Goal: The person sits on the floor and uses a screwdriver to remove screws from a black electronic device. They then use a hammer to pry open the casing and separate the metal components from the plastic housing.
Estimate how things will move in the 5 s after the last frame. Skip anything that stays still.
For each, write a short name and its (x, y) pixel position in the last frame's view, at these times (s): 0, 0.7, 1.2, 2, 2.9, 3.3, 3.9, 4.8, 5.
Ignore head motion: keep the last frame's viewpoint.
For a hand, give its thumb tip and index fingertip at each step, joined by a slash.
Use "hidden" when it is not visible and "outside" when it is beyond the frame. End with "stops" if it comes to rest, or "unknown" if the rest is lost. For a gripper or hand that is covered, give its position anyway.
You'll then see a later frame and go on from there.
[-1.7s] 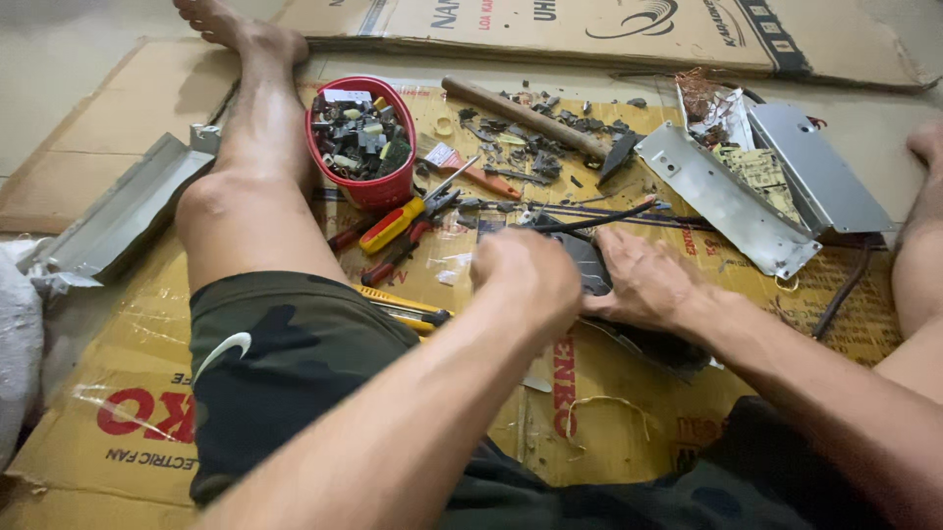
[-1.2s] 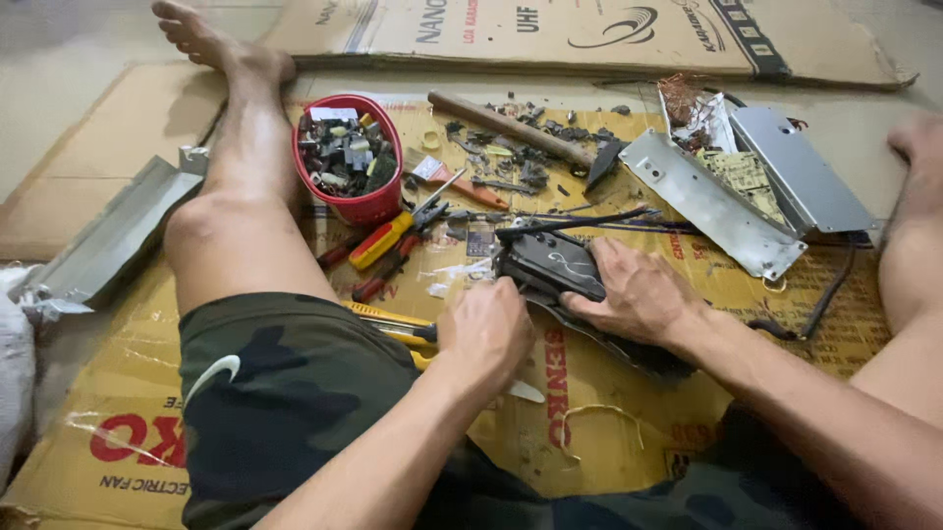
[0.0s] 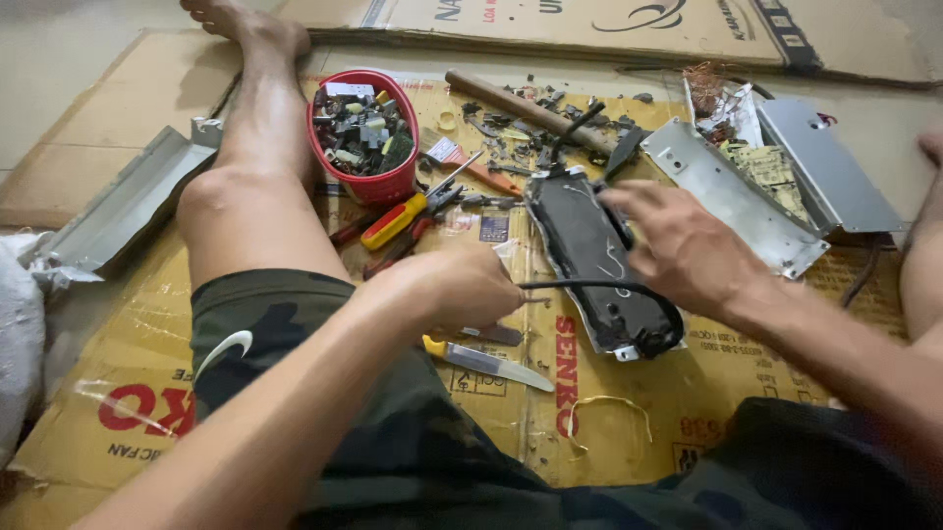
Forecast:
silver metal casing tray: (592, 289) (580, 275) (612, 285) (593, 278) (613, 284) (616, 226) (583, 238) (577, 236) (578, 246)
gray power module with cables: (601, 262) (587, 246) (618, 257) (596, 250) (615, 258) (599, 213) (582, 226) (582, 228) (589, 238)
left hand: (506, 299)/(495, 325) (562, 296)/(550, 292) (584, 248)/(561, 252) (565, 261)/(550, 263) (580, 271)/(571, 272) (599, 257)/(587, 275) (609, 290)/(590, 295) (609, 269)/(591, 288) (582, 286)/(577, 300)
right hand: (636, 259)/(599, 201) (596, 314)/(655, 283) (602, 307)/(652, 276) (594, 322)/(651, 275) (593, 317)/(647, 279) (590, 315)/(646, 279) (599, 316)/(646, 277) (652, 295)/(649, 266) (605, 304)/(649, 272)

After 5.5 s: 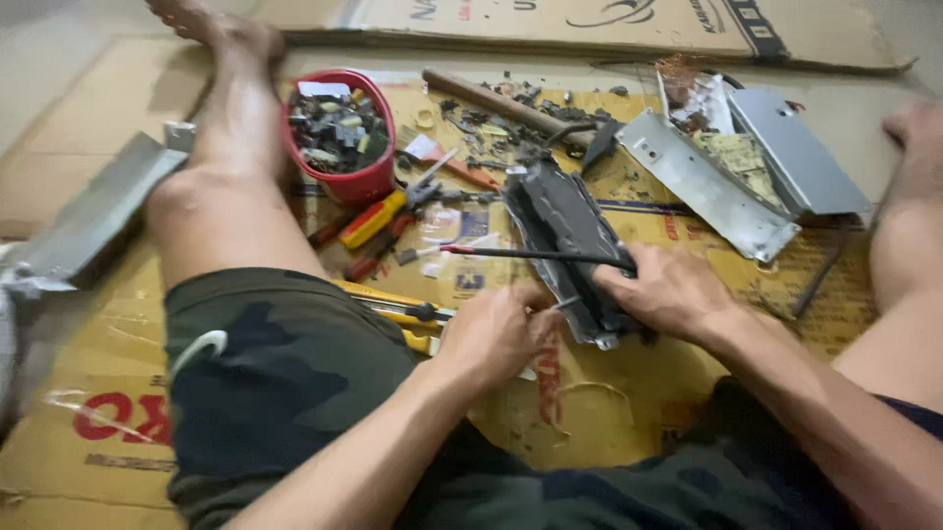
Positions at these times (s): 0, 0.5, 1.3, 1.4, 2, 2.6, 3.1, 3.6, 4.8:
silver metal casing tray: (553, 272) (546, 262) (573, 258) (573, 258) (573, 258) (573, 258) (529, 233) (535, 228) (515, 242)
gray power module with cables: (572, 238) (561, 235) (630, 205) (662, 191) (688, 220) (693, 231) (690, 221) (711, 207) (711, 207)
black plastic insulating cover: hidden hidden (627, 203) (649, 184) (681, 208) (688, 215) (685, 209) (700, 191) (615, 246)
small amber-handled screwdriver: (557, 306) (536, 310) (547, 308) (544, 304) (523, 285) (539, 294) (453, 250) (481, 261) (509, 270)
left hand: (555, 311)/(548, 312) (550, 304)/(553, 317) (549, 311)/(548, 335) (539, 313)/(532, 344) (536, 282)/(535, 306) (569, 295)/(531, 281) (464, 257)/(450, 262) (487, 273)/(472, 248) (469, 209)/(477, 202)
right hand: (588, 274)/(622, 277) (554, 294)/(607, 259) (679, 219)/(682, 232) (704, 202)/(693, 213) (707, 242)/(703, 253) (721, 237)/(716, 252) (709, 242)/(728, 240) (607, 280)/(668, 219) (650, 290)/(656, 282)

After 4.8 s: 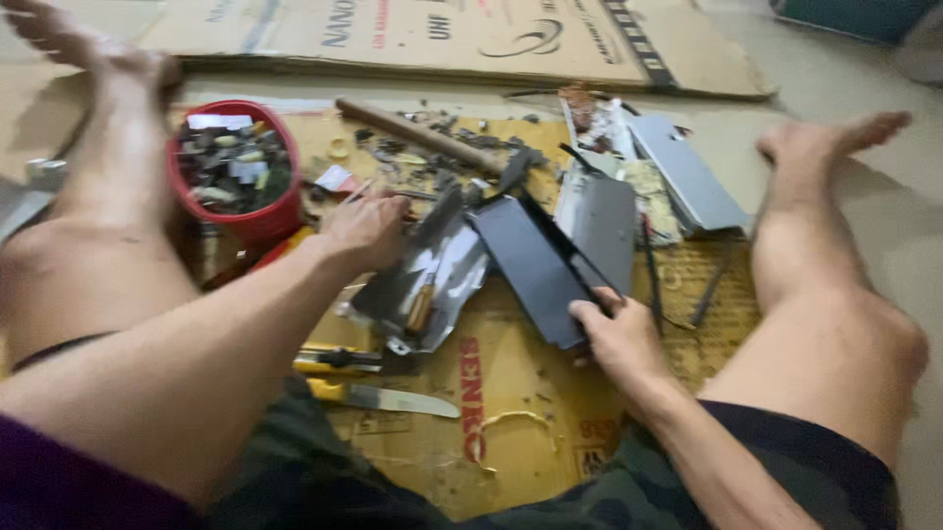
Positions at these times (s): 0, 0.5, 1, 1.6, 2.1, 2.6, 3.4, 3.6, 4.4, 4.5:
black plastic insulating cover: (538, 265) (530, 259) (538, 266) (540, 264) (542, 260) (561, 235) (467, 324) (464, 323) (446, 224) (441, 205)
orange-handled paintbrush: (339, 181) (349, 177) (359, 183) (411, 140) (378, 276) (390, 252) (334, 272) (375, 266) (362, 263) (362, 251)
left hand: (393, 232)/(402, 223) (394, 227)/(389, 217) (379, 228)/(387, 231) (411, 161)/(410, 154) (386, 303)/(368, 299) (426, 263)/(417, 271) (359, 257)/(356, 258) (355, 216)/(347, 232) (297, 229)/(336, 243) (287, 223)/(329, 241)
right hand: (572, 306)/(579, 297) (563, 290)/(558, 286) (574, 278)/(586, 276) (581, 278)/(598, 277) (581, 271)/(599, 273) (588, 262)/(593, 261) (521, 331)/(533, 354) (526, 314)/(532, 336) (542, 296)/(530, 273) (535, 301)/(526, 282)

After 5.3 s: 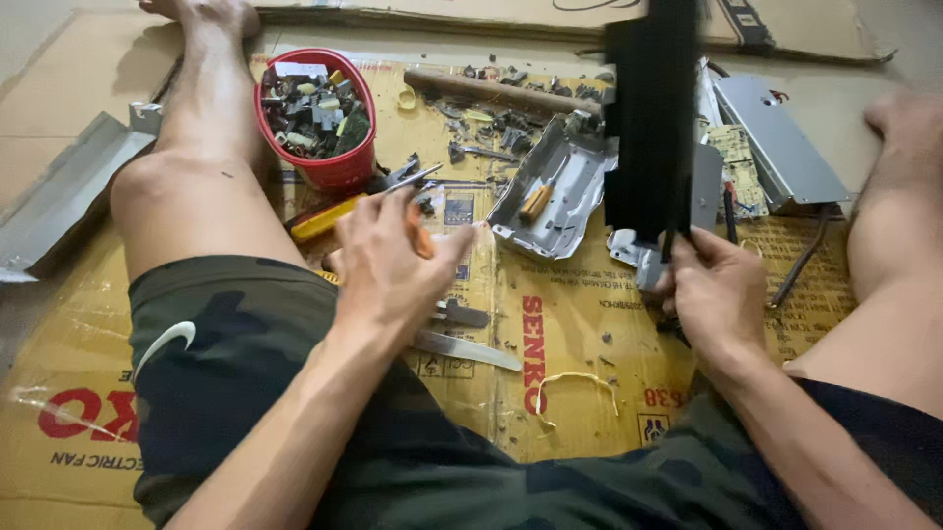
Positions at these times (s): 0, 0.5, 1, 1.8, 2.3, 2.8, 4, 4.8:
silver metal casing tray: (554, 187) (554, 187) (554, 187) (555, 183) (527, 231) (536, 235) (551, 225) (538, 224)
gray power module with cables: (704, 191) (704, 191) (704, 191) (704, 191) (704, 191) (704, 191) (704, 191) (675, 204)
black plastic insulating cover: (648, 118) (485, 228) (148, 25) (64, 164) stops
small amber-handled screwdriver: (538, 199) (538, 199) (538, 199) (538, 199) (521, 272) (524, 264) (460, 246) (460, 247)
left hand: (472, 234)/(415, 196) (418, 208)/(416, 215) (194, 130)/(200, 120) (493, 309)/(476, 308) (517, 259)/(507, 263) (520, 275)/(503, 285) (506, 275)/(489, 260) (516, 275)/(498, 265)
right hand: (674, 243)/(663, 235) (591, 289)/(569, 275) (585, 278)/(577, 280) (549, 245)/(577, 253) (583, 280)/(588, 266) (601, 273)/(593, 260) (579, 297)/(603, 238) (635, 267)/(702, 215)

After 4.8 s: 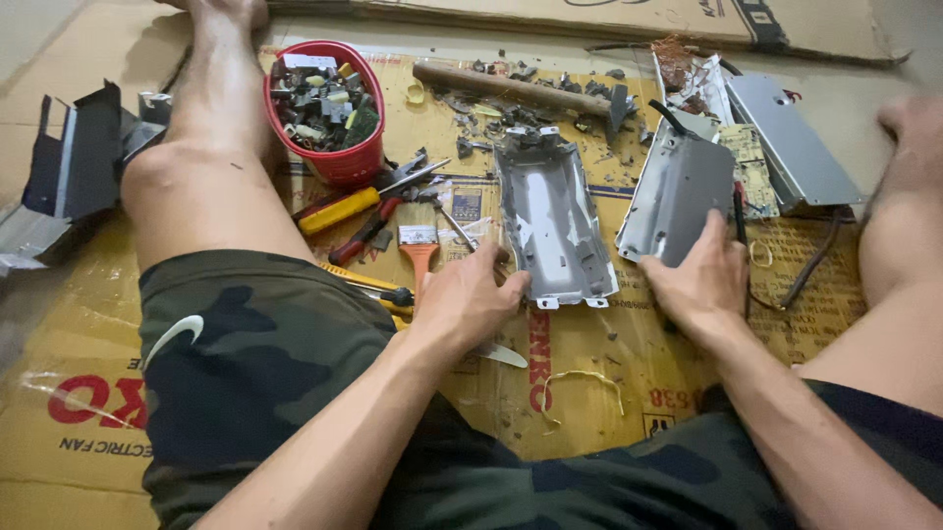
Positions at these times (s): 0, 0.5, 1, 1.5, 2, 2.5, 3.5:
silver metal casing tray: (553, 221) (553, 221) (575, 208) (576, 209) (615, 234) (620, 241) (619, 242)
gray power module with cables: (687, 202) (721, 195) stops
small amber-handled screwdriver: (469, 241) (519, 231) stops
orange-handled paintbrush: (420, 246) (426, 261) (431, 271) (462, 253) stops
yellow-handled knife: (497, 353) (497, 353) (497, 353) (454, 341) (500, 225) (516, 280) (490, 249)
left hand: (523, 271)/(505, 261) (488, 250)/(468, 238) (432, 280)/(412, 269) (424, 347)/(425, 324) (486, 245)/(489, 254) (499, 288)/(500, 280) (490, 276)/(460, 254)
right hand: (643, 265)/(712, 214) (621, 236)/(664, 224) (638, 261)/(647, 240) (644, 239)/(645, 221) (696, 267)/(684, 243) (707, 268)/(689, 247) (702, 275)/(688, 261)

